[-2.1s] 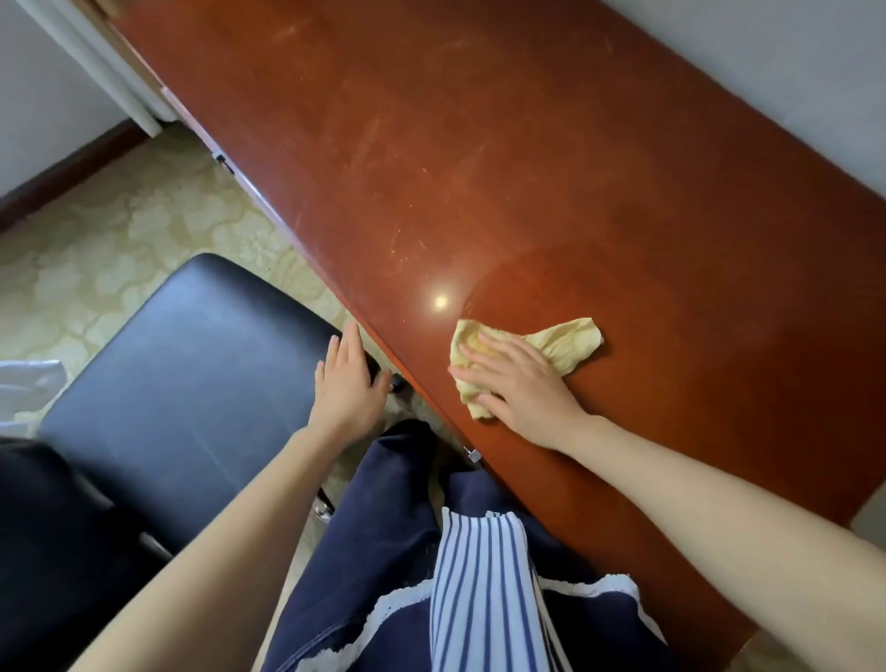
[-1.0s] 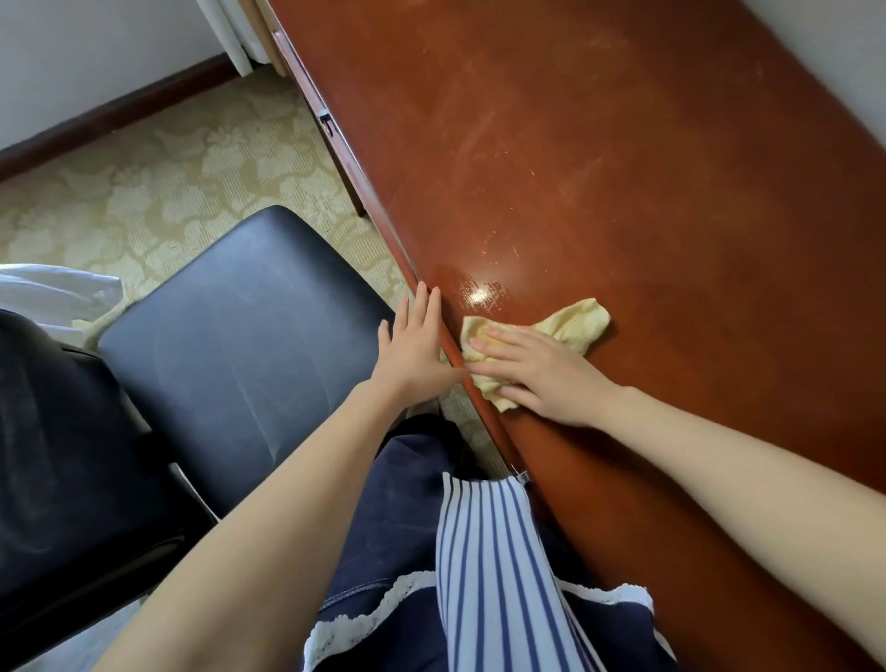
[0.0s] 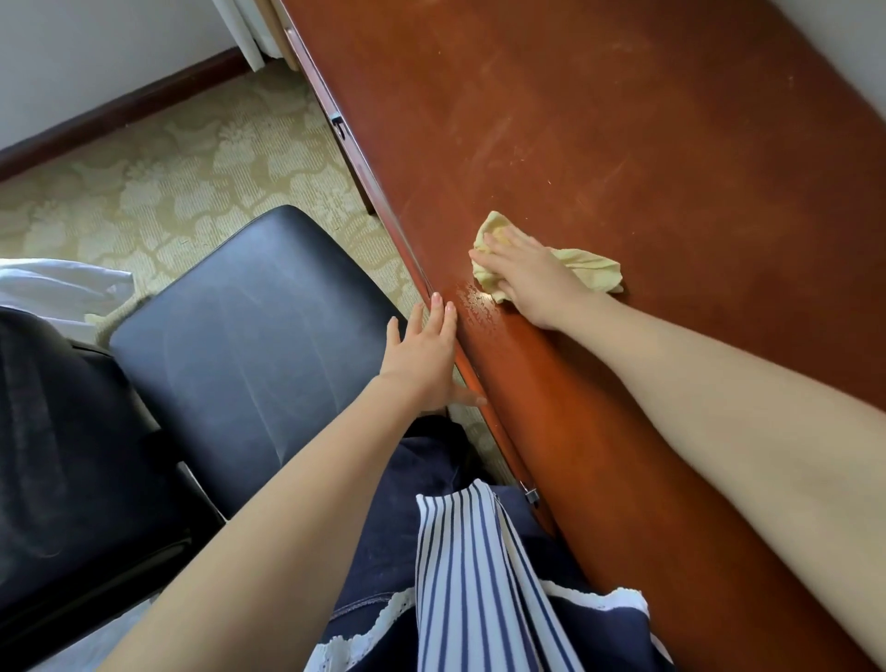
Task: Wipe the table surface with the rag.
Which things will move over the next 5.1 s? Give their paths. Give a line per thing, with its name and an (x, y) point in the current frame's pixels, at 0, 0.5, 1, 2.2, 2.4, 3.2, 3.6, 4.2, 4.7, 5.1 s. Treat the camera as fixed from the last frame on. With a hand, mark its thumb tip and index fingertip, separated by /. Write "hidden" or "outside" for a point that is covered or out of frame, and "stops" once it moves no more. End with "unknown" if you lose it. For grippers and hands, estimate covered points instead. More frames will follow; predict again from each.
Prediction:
yellow rag: (529, 259) (558, 384) (463, 258) (663, 591) (665, 586) (661, 249) (605, 224) (621, 322) (815, 282) (702, 271)
left hand: (486, 397)/(449, 295) (445, 366)/(442, 301) (416, 348)/(408, 295) (539, 430)/(534, 368) (549, 427)/(547, 364) (508, 329)/(478, 224) (499, 324)/(475, 213) (510, 310)/(478, 209) (589, 349)/(576, 242) (606, 317)/(599, 208)
right hand: (500, 273)/(471, 238) (544, 423)/(501, 409) (459, 271)/(422, 248) (630, 641)/(592, 609) (624, 628)/(594, 584) (635, 248)/(653, 212) (567, 215)/(573, 177) (578, 344)/(560, 312) (799, 265)/(813, 248) (641, 274)/(638, 242)

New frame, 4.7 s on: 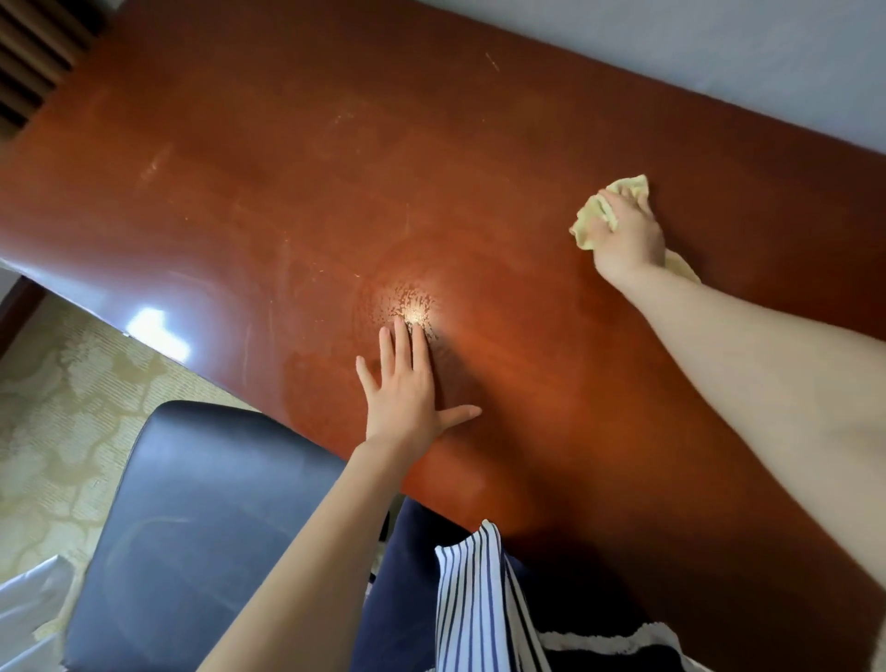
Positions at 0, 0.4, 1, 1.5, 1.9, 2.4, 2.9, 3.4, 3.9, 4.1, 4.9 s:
yellow rag: (617, 219) (527, 273) (648, 293) (659, 222) (594, 310) (731, 253) (678, 154) (596, 243) (581, 250) (600, 183) (567, 214)
left hand: (482, 402)/(410, 316) (478, 362)/(410, 274) (524, 330)/(476, 226) (523, 332)/(480, 226) (522, 328)/(480, 224) (540, 305)/(495, 198) stops
right hand: (596, 216)/(598, 191) (482, 306)/(461, 279) (623, 293)/(603, 258) (616, 212)/(615, 189) (553, 337)/(536, 320) (696, 271)/(683, 241) (629, 154)/(624, 128) (567, 289)/(542, 262) (575, 240)/(558, 229) (630, 163)/(607, 156) (558, 240)/(550, 203)

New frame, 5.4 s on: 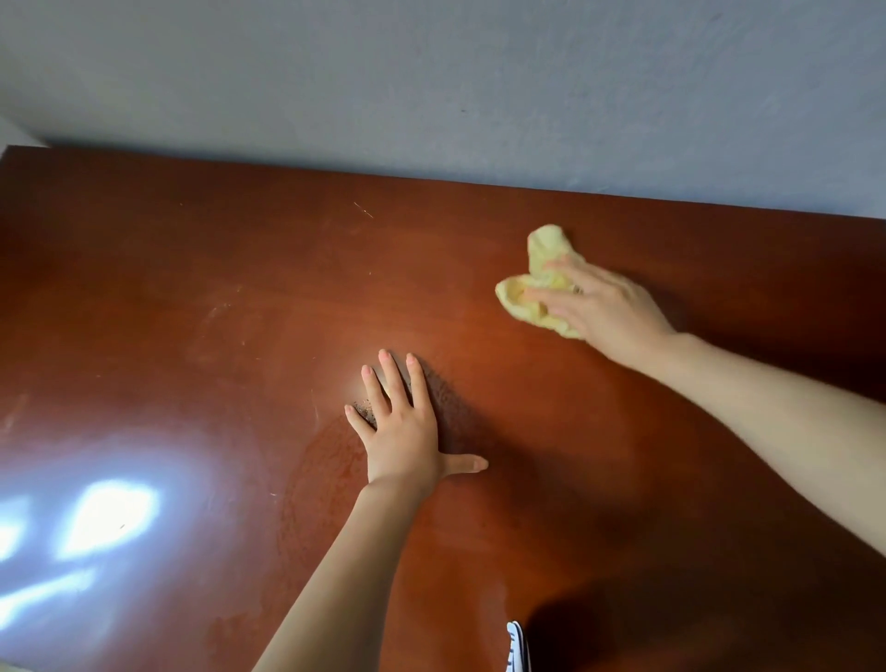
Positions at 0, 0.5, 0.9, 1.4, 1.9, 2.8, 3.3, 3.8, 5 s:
yellow rag: (544, 284) (451, 236) (499, 343) (746, 266) (597, 425) (501, 203) (457, 225) (413, 247) (457, 264)
left hand: (489, 459)/(404, 354) (487, 460)/(403, 355) (481, 460)/(398, 352) (485, 460)/(404, 350) (487, 459)/(406, 349) (442, 466)/(409, 346) (387, 466)/(326, 352) (372, 459)/(308, 338) (368, 458)/(311, 335)
right hand: (559, 303)/(533, 284) (436, 281)/(431, 243) (513, 385)/(487, 361) (724, 281)/(727, 253) (616, 471)/(590, 449) (493, 226)/(479, 201) unknown

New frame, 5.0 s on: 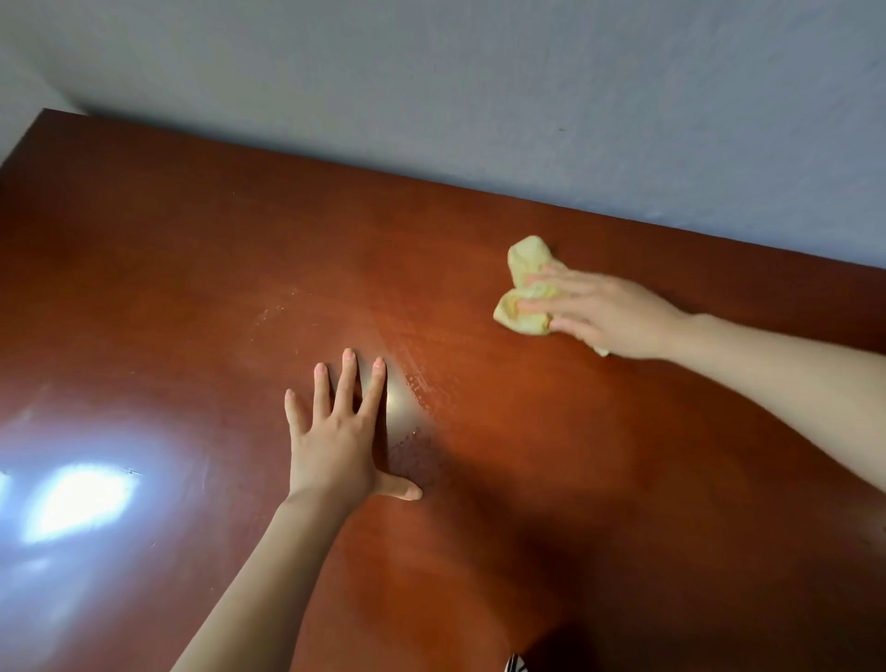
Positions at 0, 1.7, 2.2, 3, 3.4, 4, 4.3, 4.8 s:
yellow rag: (532, 288) (623, 234) (553, 261) (429, 310) (333, 536) outside outside outside
left hand: (425, 490)/(373, 351) (424, 488)/(373, 350) (423, 482)/(374, 347) (389, 583)/(289, 498) outside outside outside outside
right hand: (549, 315)/(518, 294) (617, 264)/(607, 236) unknown

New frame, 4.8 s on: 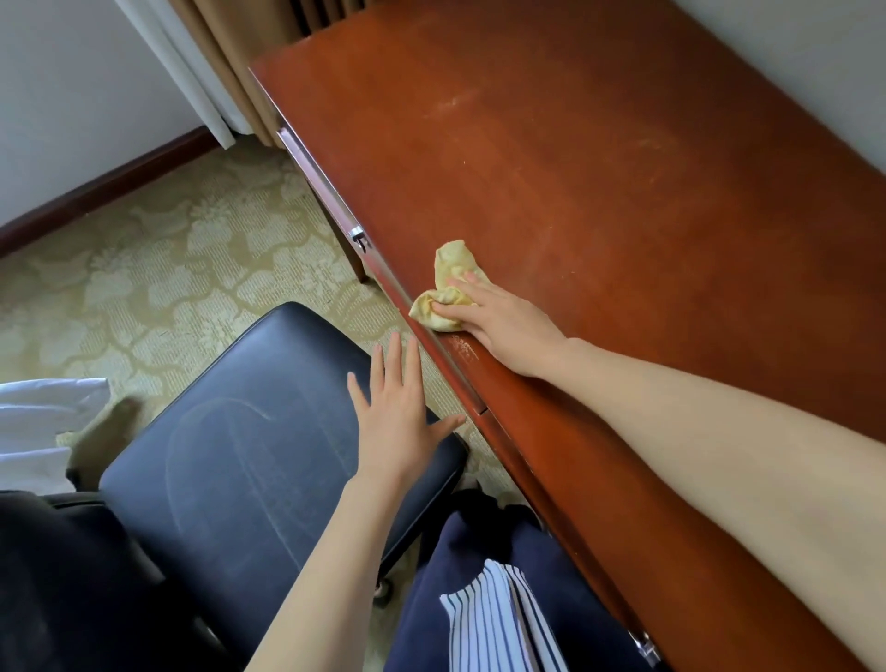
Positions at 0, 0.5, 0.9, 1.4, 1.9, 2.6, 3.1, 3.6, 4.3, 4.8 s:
yellow rag: (451, 290) (566, 394) (519, 251) (512, 275) (629, 252) (514, 214) (609, 210) (695, 208) (603, 134) (666, 145)
left hand: (462, 399)/(404, 325) (486, 312)/(422, 275) (470, 301)/(431, 271) (458, 306)/(429, 273) (464, 305)/(432, 273) (461, 303)/(432, 271) (486, 291)/(446, 254) (573, 224)/(551, 178) stops
right hand: (463, 320)/(436, 305) (611, 415)/(562, 412) (537, 279)/(506, 262) (533, 314)/(501, 298) (654, 286)/(616, 267) (526, 245)/(494, 222) unknown

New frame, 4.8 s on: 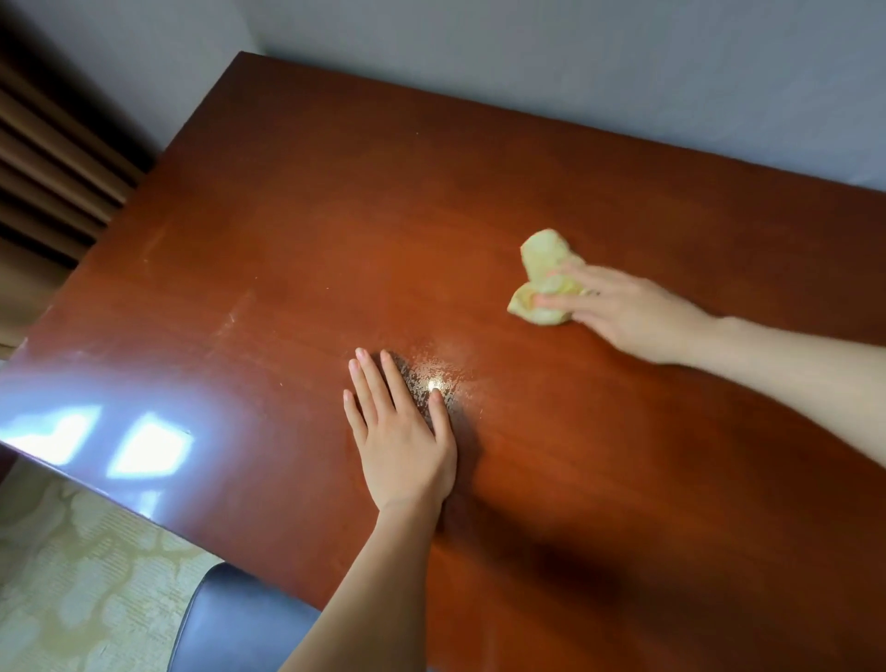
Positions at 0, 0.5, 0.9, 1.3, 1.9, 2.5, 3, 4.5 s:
yellow rag: (473, 239) (544, 212) (493, 384) (645, 258) (581, 136) (434, 277) (553, 318) (432, 592)
left hand: (429, 388)/(375, 348) (429, 386)/(377, 345) (427, 386)/(376, 347) (429, 389)/(380, 346) (431, 386)/(385, 345) (428, 384)/(381, 342) (429, 390)/(383, 349) outside/(290, 623)

